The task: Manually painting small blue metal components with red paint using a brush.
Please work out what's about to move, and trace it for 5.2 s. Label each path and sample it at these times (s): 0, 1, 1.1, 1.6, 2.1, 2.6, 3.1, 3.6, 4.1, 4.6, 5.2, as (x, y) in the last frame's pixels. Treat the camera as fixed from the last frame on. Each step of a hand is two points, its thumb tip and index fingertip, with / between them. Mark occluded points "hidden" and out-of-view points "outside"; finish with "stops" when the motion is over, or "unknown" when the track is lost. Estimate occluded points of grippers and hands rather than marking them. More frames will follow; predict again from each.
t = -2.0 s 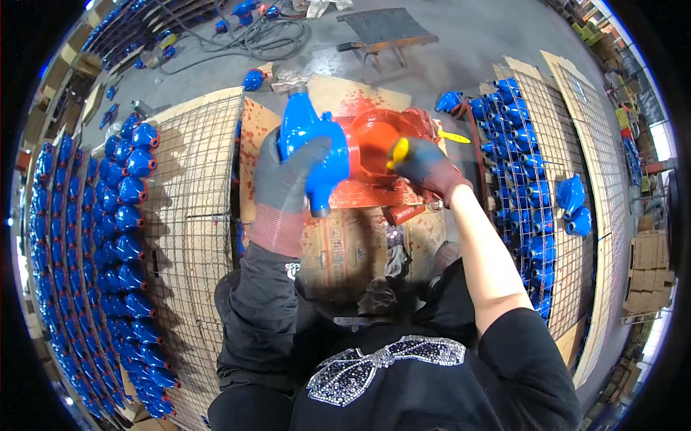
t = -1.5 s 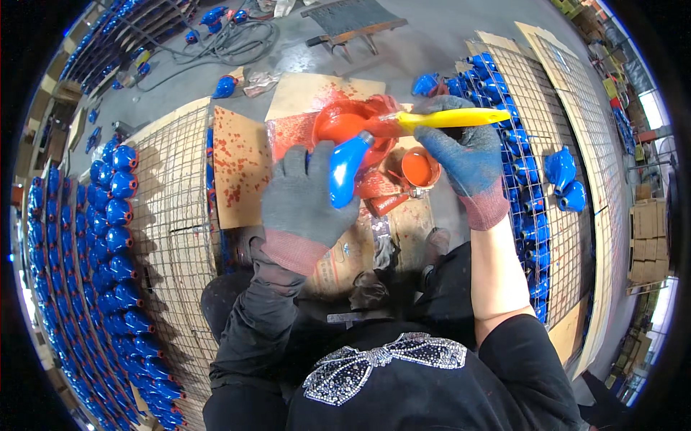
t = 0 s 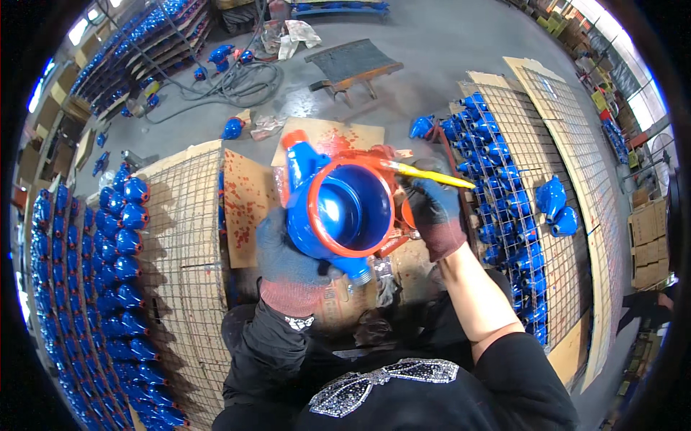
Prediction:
yellow-handled paint brush: (421, 173) (430, 186) (438, 185) (431, 176) (418, 179) (451, 197) (392, 320) (450, 289) (394, 277) (393, 275) (416, 288)
blue metal valve housing: (337, 210) (358, 214) (357, 211) (347, 220) (331, 223) (322, 208) (310, 206) (252, 241) (194, 413) (184, 424) hidden
left hand: (263, 197)/(318, 180) (369, 238)/(345, 191) (370, 232)/(342, 185) (351, 205)/(365, 185) (319, 223)/(366, 201) (280, 203)/(324, 184) (276, 205)/(317, 188) (191, 253)/(237, 205) (192, 423)/(173, 396) (188, 419)/(176, 427) (154, 392)/(142, 394)
right hand: (414, 183)/(416, 164) (413, 198)/(412, 184) (422, 192)/(423, 179) (427, 185)/(427, 167) (409, 185)/(406, 170) (443, 206)/(444, 186) (386, 325)/(378, 327) (445, 284)/(443, 281) (398, 277)/(388, 276) (390, 278)/(386, 274) (419, 289)/(411, 284)

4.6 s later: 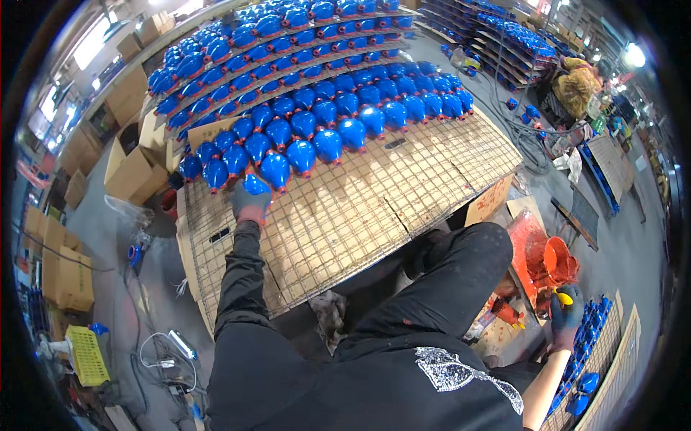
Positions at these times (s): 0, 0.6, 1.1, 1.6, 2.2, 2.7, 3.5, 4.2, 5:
yellow-handled paint brush: (561, 297) (562, 313) (584, 385) (580, 397) (601, 392) (597, 282) (549, 266) (617, 293) (607, 290)
blue metal valve housing: (578, 405) (578, 405) (578, 405) (578, 408) (588, 383) (592, 264) (587, 210) (592, 270) (588, 249)
left hand: (268, 193)/(243, 178) (297, 148)/(282, 133) (494, 161)/(490, 150) (588, 271)/(589, 264) (584, 277)/(582, 273) (585, 229)/(588, 258) (576, 186)/(580, 201) (569, 283)/(597, 261) (584, 222)/(579, 242)
right hand: (557, 298)/(561, 293) (560, 316)/(564, 308) (579, 383)/(589, 373) (572, 396)/(579, 393) (592, 388)/(600, 385) (593, 279)/(601, 270) (545, 273)/(547, 269) (612, 285)/(620, 283) (601, 293)/(610, 292)

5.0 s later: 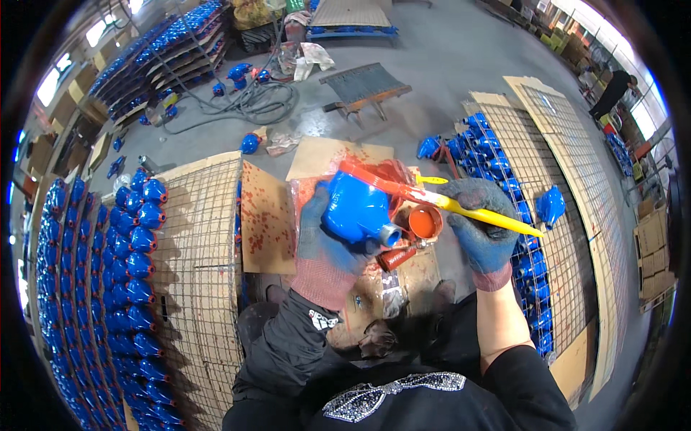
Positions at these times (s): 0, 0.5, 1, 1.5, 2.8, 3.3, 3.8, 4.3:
yellow-handled paint brush: (453, 206) (434, 193) (450, 172) (466, 204) (366, 197) (420, 185) (432, 192) (432, 187)
blue metal valve housing: (356, 207) (350, 217) (390, 235) (395, 231) (300, 209) (340, 215) (360, 221) (357, 237)
left hand: (309, 188)/(348, 187) (308, 213)/(377, 208) (387, 261)/(366, 210) (380, 253)/(388, 210) (276, 189)/(296, 181) (354, 235)/(321, 199) (369, 243)/(343, 205) (317, 212)/(356, 209)
right hand: (447, 219)/(461, 205) (441, 208)/(445, 191) (439, 181)/(440, 169) (443, 218)/(451, 192) (368, 202)/(365, 194) (402, 193)/(401, 188) (412, 201)/(415, 188) (434, 194)/(434, 181)

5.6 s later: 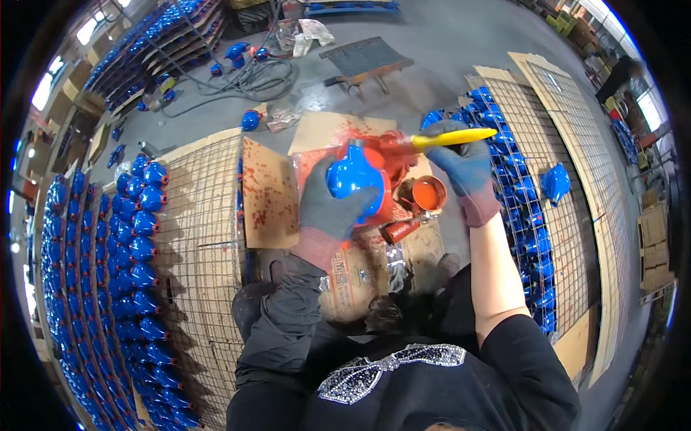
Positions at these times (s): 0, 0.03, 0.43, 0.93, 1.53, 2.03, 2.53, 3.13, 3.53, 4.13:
yellow-handled paint brush: (434, 140) (441, 139) (438, 160) (456, 158) (434, 152) (435, 174) (460, 189) (390, 161) (385, 164) (381, 221)
blue metal valve housing: (356, 181) (359, 181) (378, 198) (378, 204) (364, 196) (310, 179) (214, 290) (213, 425) (195, 428) hidden
left hand: (366, 183)/(340, 162) (376, 189)/(342, 165) (386, 220)/(367, 172) (375, 182)/(381, 173) (334, 184)/(397, 181) (272, 173)/(315, 156) (173, 301)/(197, 265) (211, 424)/(198, 419) (198, 421)/outside (181, 406)/(171, 411)
right hand: (423, 153)/(422, 139) (433, 149)/(432, 134) (421, 170)/(423, 158) (451, 172)/(453, 148) (432, 165)/(425, 150) (423, 183)/(421, 168) (454, 192)/(454, 179) (386, 168)/(377, 158) (383, 171)/(373, 157) (381, 234)/(377, 224)

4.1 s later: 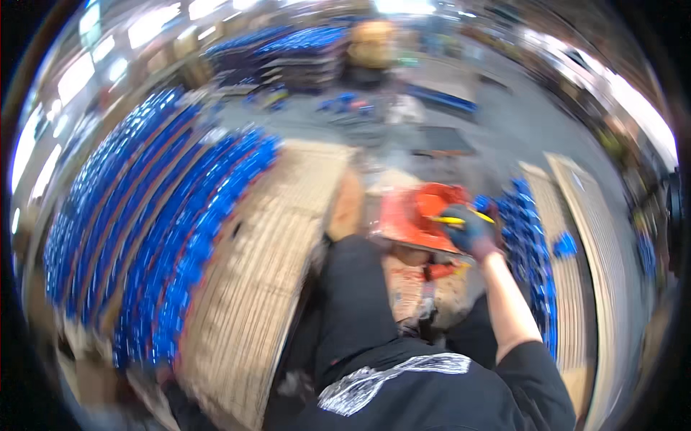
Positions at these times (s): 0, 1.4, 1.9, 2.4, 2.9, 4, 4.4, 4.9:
yellow-handled paint brush: (448, 220) (564, 250) (550, 225) (486, 173) (449, 194) (502, 181) (507, 183) (503, 189)
blue metal valve housing: (564, 246) (562, 245) (535, 234) (447, 203) (426, 159) (443, 182) (462, 200) (443, 178)
left hand: (168, 331)/(150, 330) (439, 187)/(436, 182) (444, 196)/(441, 188) (424, 177)/(451, 197) (400, 147)/(431, 160) (450, 203)/(430, 168) (452, 220)/(465, 185) (453, 188)/(439, 172)
right hand: (445, 229)/(445, 221) (555, 253)/(558, 247) (539, 231)/(541, 219) (475, 176)/(477, 164) (444, 199)/(447, 191) (489, 185)/(495, 174) (493, 184)/(499, 175) (493, 191)/(500, 179)

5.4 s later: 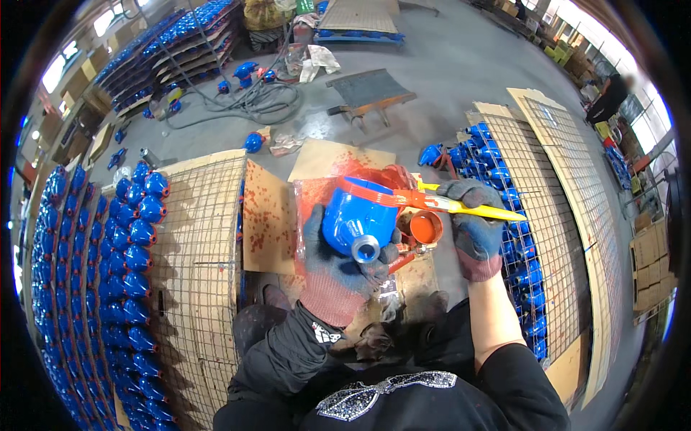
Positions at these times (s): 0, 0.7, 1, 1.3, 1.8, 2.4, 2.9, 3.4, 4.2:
yellow-handled paint brush: (453, 207) (460, 184) (467, 199) (476, 219) (456, 240) (473, 204) (457, 213) (455, 203) (468, 182)
blue metal valve housing: (360, 221) (396, 238) (402, 248) (389, 221) (362, 217) (359, 224) (381, 228) (389, 253) (364, 223)
left hand: (315, 204)/(379, 206) (395, 266)/(385, 214) (386, 268)/(406, 235) (391, 249)/(380, 198) (333, 201)/(357, 196) (363, 214)/(350, 198) (389, 251)/(370, 205) (352, 224)/(386, 219) (342, 205)/(367, 186)
right hand: (453, 222)/(467, 204) (449, 192)/(449, 179) (446, 211)/(452, 189) (455, 225)/(465, 205) (442, 236)/(450, 227) (458, 212)/(469, 191) (443, 219)/(445, 207) (463, 213)/(462, 198) (470, 189)/(469, 171)

